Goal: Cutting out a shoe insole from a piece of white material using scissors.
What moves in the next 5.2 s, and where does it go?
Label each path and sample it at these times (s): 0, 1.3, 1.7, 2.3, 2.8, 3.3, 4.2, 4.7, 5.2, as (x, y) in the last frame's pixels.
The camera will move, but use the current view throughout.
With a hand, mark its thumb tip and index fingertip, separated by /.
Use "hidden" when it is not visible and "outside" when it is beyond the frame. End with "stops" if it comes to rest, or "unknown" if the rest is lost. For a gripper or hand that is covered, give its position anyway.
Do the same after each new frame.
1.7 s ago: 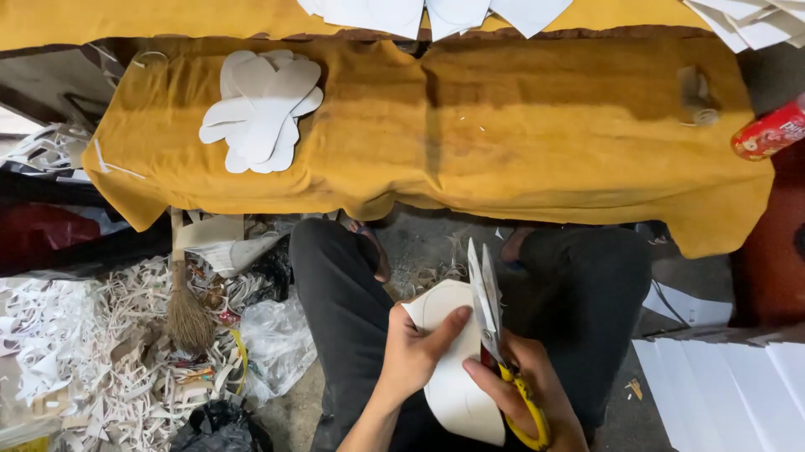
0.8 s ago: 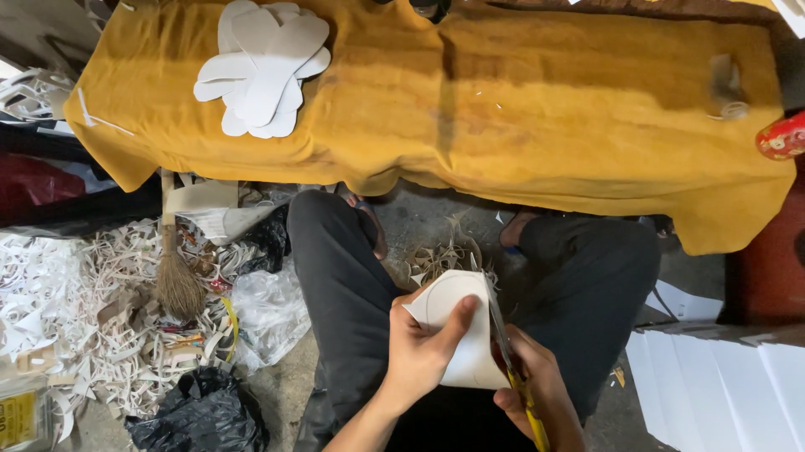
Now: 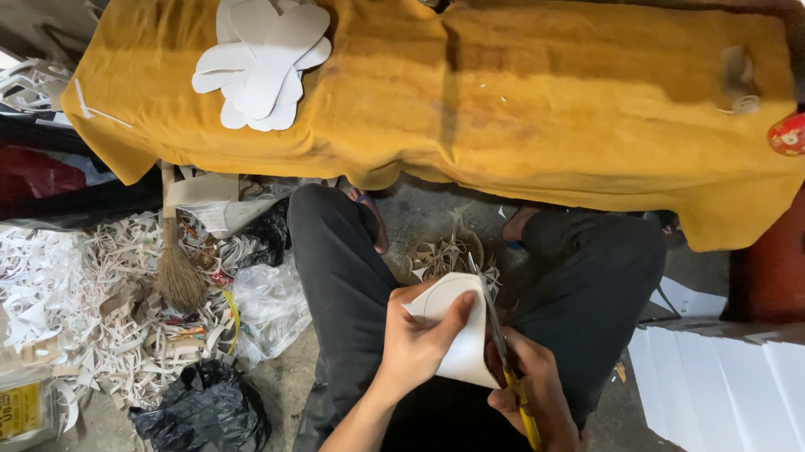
yellow and red handled scissors: (503, 354) (510, 351) (514, 350) (516, 351) (519, 335) (499, 343) stops
white insole piece: (458, 330) (450, 339) (441, 342) (431, 344) (408, 309) (397, 308) (418, 299) (420, 282) (414, 280)
left hand: (471, 292)/(448, 323) (483, 308)/(467, 332) (484, 310)/(470, 328) (485, 314)/(476, 323) (389, 270)/(406, 273) (483, 280)/(486, 336) (487, 289)/(480, 338) (475, 286)/(478, 323) (489, 291)/(481, 335)
right hand: (492, 392)/(478, 344) (497, 394)/(491, 352) (498, 398)/(492, 343) (496, 391)/(501, 349) (507, 373)/(495, 335) (489, 382)/(486, 363) (492, 387)/(477, 352) (485, 380)/(479, 350) (492, 386)/(479, 345)

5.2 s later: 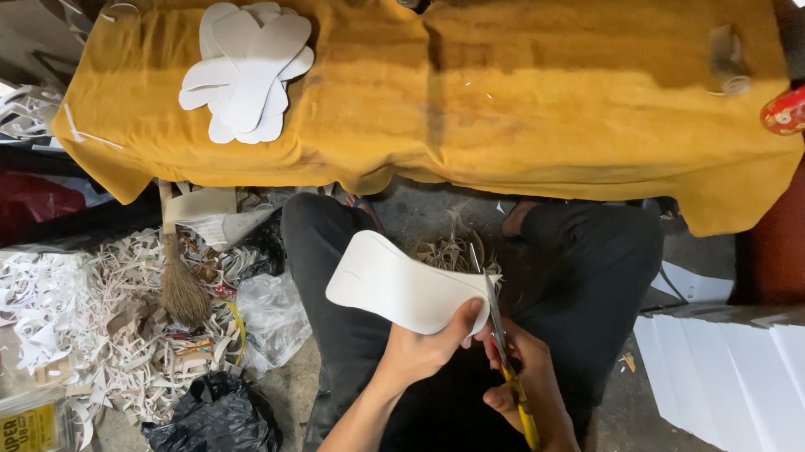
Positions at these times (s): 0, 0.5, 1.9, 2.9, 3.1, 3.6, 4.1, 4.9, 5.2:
yellow and red handled scissors: (502, 348) (507, 352) (513, 354) (507, 357) (505, 359) (502, 360) (508, 375) (507, 367) (507, 364)
white insole piece: (405, 289) (406, 277) (421, 253) (424, 250) (424, 247) (428, 249) (427, 252) (435, 262) (434, 261)
left hand: (480, 296)/(476, 341) (474, 302)/(459, 334) (480, 297)/(470, 302) (461, 283)/(443, 320) (459, 283)/(446, 316) (433, 266)/(434, 280) (460, 284)/(452, 306) (464, 277)/(446, 318) (462, 276)/(437, 322)
right hand: (490, 391)/(478, 348) (495, 396)/(487, 355) (502, 394)/(487, 348) (487, 390)/(496, 370) (487, 389)/(490, 371) (483, 395)/(485, 367) (486, 394)/(479, 368) (470, 375)/(496, 373) (485, 396)/(480, 364)

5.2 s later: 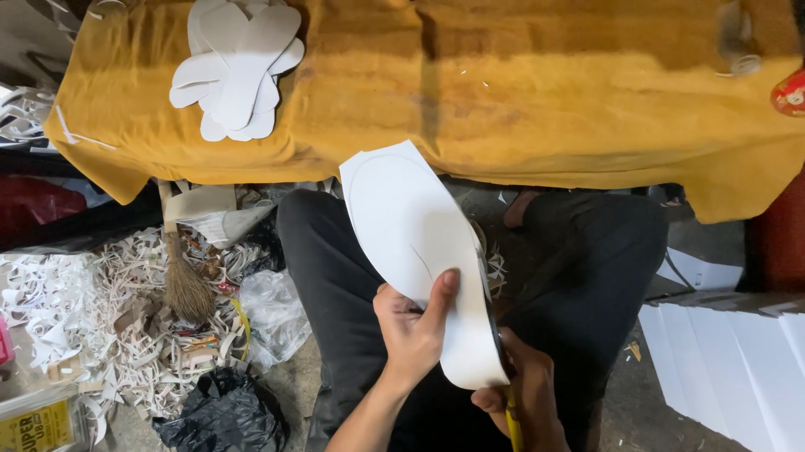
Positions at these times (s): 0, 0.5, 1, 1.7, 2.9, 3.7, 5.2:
white insole piece: (424, 260) (432, 268) (440, 275) (438, 274) (451, 300) (454, 314) (442, 310)
left hand: (452, 275)/(428, 322) (458, 289)/(451, 317) (468, 300)/(465, 305) (457, 263)/(454, 280) (472, 289)/(471, 297) (466, 285)/(447, 321) (449, 275)/(422, 314)
right hand: (479, 396)/(476, 361) (480, 398)/(480, 363) (486, 390)/(490, 367) (480, 395)/(483, 352) (503, 346)/(504, 367) (490, 387)/(499, 370) (485, 395)/(487, 363)

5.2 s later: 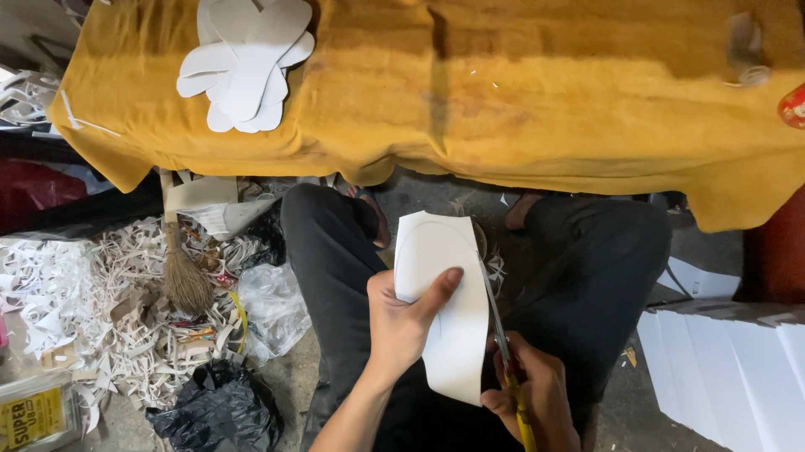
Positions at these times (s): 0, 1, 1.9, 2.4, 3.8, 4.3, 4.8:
yellow and red handled scissors: (506, 354) (511, 356) (521, 358) (524, 362) (535, 355) (528, 358) (506, 344)
white insole piece: (448, 308) (452, 315) (455, 333) (454, 337) (429, 363) (445, 343) (414, 308)
left hand: (456, 273)/(428, 312) (460, 273)/(439, 309) (469, 287)/(454, 319) (472, 292)/(440, 324) (483, 315)/(420, 327) (407, 288)/(439, 320) (489, 309)/(497, 369)
right hand: (487, 395)/(488, 363) (485, 387)/(494, 363) (497, 398)/(497, 348) (499, 398)/(505, 364) (503, 410)/(513, 344) (506, 401)/(504, 356) (464, 378)/(503, 368)

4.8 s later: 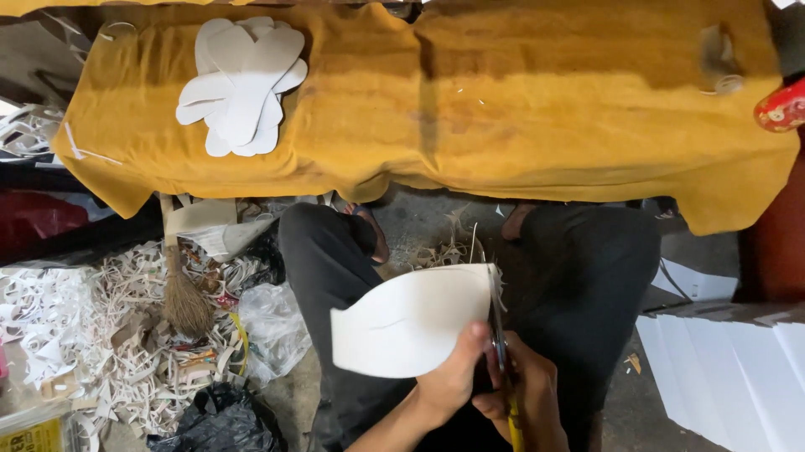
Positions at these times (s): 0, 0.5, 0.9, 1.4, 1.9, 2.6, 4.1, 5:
yellow and red handled scissors: (502, 354) (509, 356) (507, 360) (520, 362) (525, 363) (531, 363) (527, 360) (495, 318)
white insole piece: (409, 321) (400, 326) (391, 317) (377, 312) (374, 287) (409, 278) (401, 268) (391, 250)
left hand: (482, 319)/(493, 379) (483, 309)/(477, 357) (470, 306)/(482, 347) (473, 314)/(469, 349) (477, 309)/(480, 342) (452, 300)/(445, 282) (461, 298)/(453, 281) (372, 228)/(360, 205)
right hand: (462, 389)/(501, 379) (490, 402)/(497, 370) (488, 409)/(496, 375) (494, 408)/(502, 362) (504, 415)/(500, 349) (498, 405)/(514, 362) (503, 399)/(512, 359) (474, 314)/(481, 334)

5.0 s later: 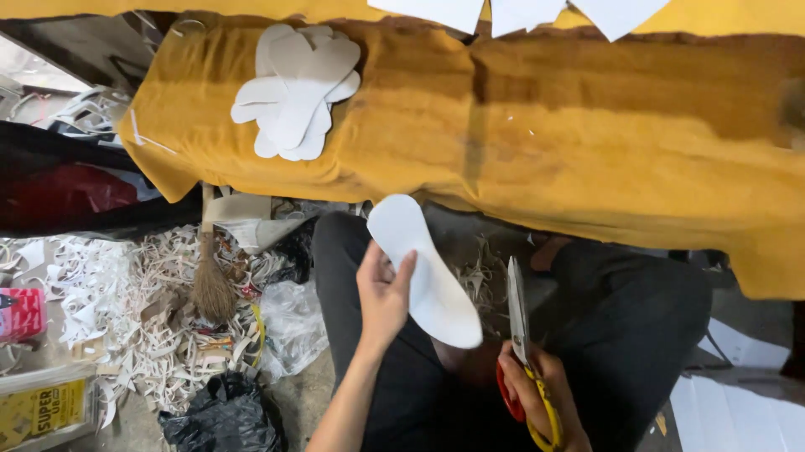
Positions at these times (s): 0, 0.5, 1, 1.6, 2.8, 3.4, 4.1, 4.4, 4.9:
yellow and red handled scissors: (522, 359) (507, 302) (516, 313) (532, 334) (553, 399) (553, 404) (548, 408) stops
white insole piece: (424, 274) (314, 106) (293, 97) stops
white sheet with traced outline: hidden outside outside outside (466, 340) (478, 344) stops
left hand: (408, 250)/(399, 225) (303, 55)/(261, 34) outside (430, 24)/outside (470, 359)/(470, 349) (482, 365)/(477, 372) (479, 355)/(477, 364) (481, 354)/(479, 359) (479, 349)/(475, 365)
right hand: (500, 351)/(505, 374) (502, 308)/(501, 307) unknown

